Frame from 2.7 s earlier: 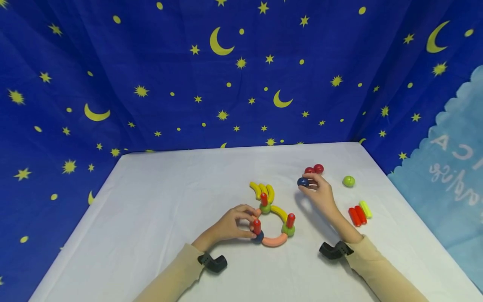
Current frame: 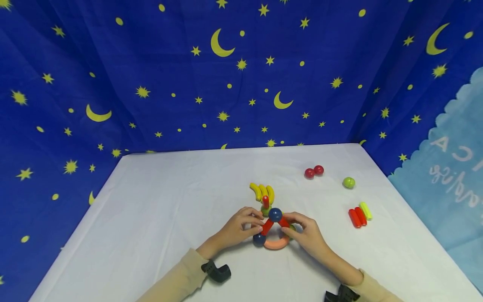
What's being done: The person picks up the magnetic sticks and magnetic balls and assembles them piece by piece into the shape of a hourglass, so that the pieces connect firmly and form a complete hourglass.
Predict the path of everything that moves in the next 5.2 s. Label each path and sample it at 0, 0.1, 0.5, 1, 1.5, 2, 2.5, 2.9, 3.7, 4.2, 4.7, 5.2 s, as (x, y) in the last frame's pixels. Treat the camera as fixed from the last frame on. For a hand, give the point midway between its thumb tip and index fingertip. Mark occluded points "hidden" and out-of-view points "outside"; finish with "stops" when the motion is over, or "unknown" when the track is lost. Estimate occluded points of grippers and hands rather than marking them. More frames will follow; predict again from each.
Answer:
magnetic stick and ball structure with ring base: (273, 229) (273, 229) (268, 226) (262, 221) (265, 223) stops
dark blue magnetic ball: (275, 215) (276, 215) (270, 212) (262, 205) (265, 208) stops
lime green straight magnetic stick: (365, 211) (365, 211) (365, 211) (365, 211) (365, 211) (365, 211) (365, 211) (365, 211) (366, 208) (361, 196) (309, 180) (271, 189)
left hand: (262, 228) (259, 222) (250, 204) (248, 203) (252, 208) (254, 211) stops
right hand: (279, 222) (279, 222) (275, 218) (268, 208) (269, 209) (270, 209) (274, 205) (304, 192) (364, 206) (359, 193) (307, 176) (268, 183)

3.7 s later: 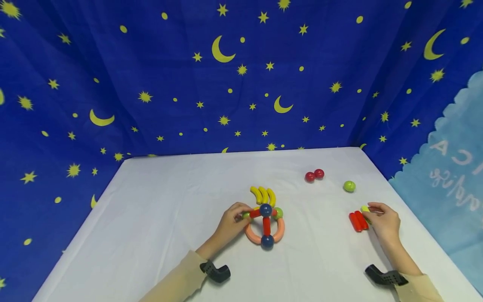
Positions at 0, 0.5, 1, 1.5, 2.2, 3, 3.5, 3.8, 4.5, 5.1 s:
lime green straight magnetic stick: (367, 211) (361, 199) (308, 183) (271, 191) (263, 196) (263, 197) (263, 198) (263, 201) stops
red straight magnetic stick: (361, 220) (361, 220) (361, 220) (361, 220) (361, 220) (361, 220) (362, 216) (362, 214) (349, 198) (279, 194)
left hand: (251, 215) (251, 215) (251, 214) (251, 215) (254, 215) (255, 216) (254, 219) (255, 224) (256, 230) (257, 229)
right hand: (365, 209) (359, 197) (307, 179) (268, 186) (260, 195) (320, 194) (355, 209) (359, 212) (346, 191) (279, 188)

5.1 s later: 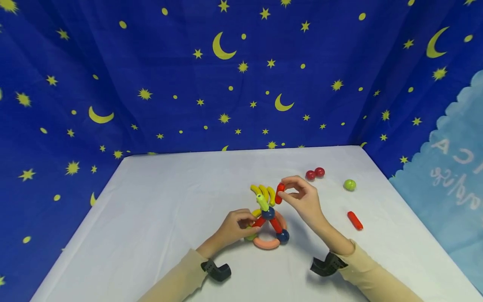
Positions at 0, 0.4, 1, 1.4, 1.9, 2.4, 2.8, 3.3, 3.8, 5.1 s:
lime green magnetic ball: (349, 185) (349, 185) (349, 185) (349, 184) (348, 182) (316, 170) (280, 177) (252, 191) stops
dark red magnetic ball: (310, 175) (310, 175) (310, 175) (310, 175) (310, 175) (310, 175) (310, 175) (310, 175) (310, 175) (298, 177)
left hand: (258, 228) (257, 227) (257, 224) (256, 214) (256, 206) (256, 205) (256, 204) (255, 206) (255, 200) (250, 192)
right hand: (280, 187) (273, 193) (300, 172) (335, 168) (345, 182) (312, 167) (276, 175) (250, 189) (254, 185) (296, 175)

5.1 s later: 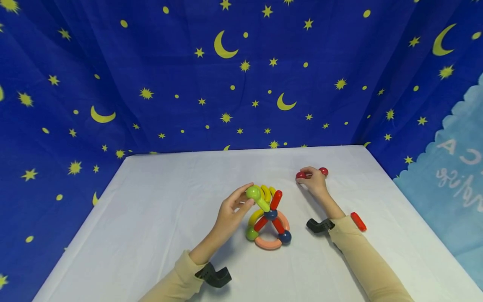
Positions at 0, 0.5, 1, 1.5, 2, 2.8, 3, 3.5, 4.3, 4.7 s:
dark red magnetic ball: (300, 177) (287, 174) (281, 184) (282, 185) (282, 185) (282, 185) (282, 185) (282, 185) (286, 187) (287, 187)
yellow curved magnetic stick: (272, 191) (272, 191) (272, 191) (272, 191) (273, 191) (278, 175) (275, 169) (267, 170) (266, 179) (266, 180)
right hand: (298, 175) (283, 171) (278, 183) (281, 171) (276, 188) (278, 177) (274, 167) (265, 167) (263, 176) (263, 175)

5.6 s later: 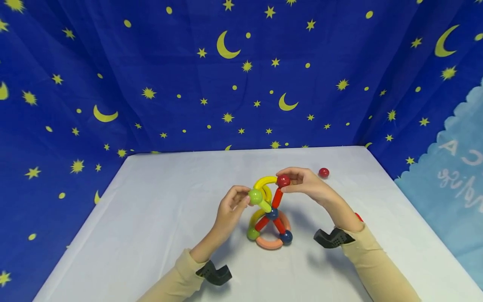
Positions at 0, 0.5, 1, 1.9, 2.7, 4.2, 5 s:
red straight magnetic stick: (359, 218) (359, 218) (359, 218) (358, 222) (330, 199) (282, 203) (280, 205)
dark red magnetic ball: (283, 180) (274, 179) stops
right hand: (278, 183) (268, 180) (273, 177) (352, 216) (327, 191) (278, 196) (317, 167)

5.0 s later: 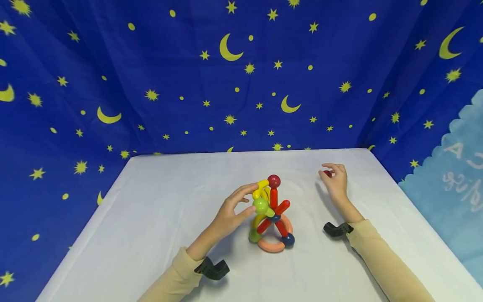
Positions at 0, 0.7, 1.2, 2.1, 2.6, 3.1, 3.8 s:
dark red magnetic ball: (327, 174) (323, 179) (305, 178) (291, 198) stops
yellow curved magnetic stick: (268, 192) (268, 192) (268, 192) hidden hidden hidden (280, 191)
right hand: (320, 169) (320, 177) (301, 176) (282, 199) (281, 185) (268, 193) (279, 190)

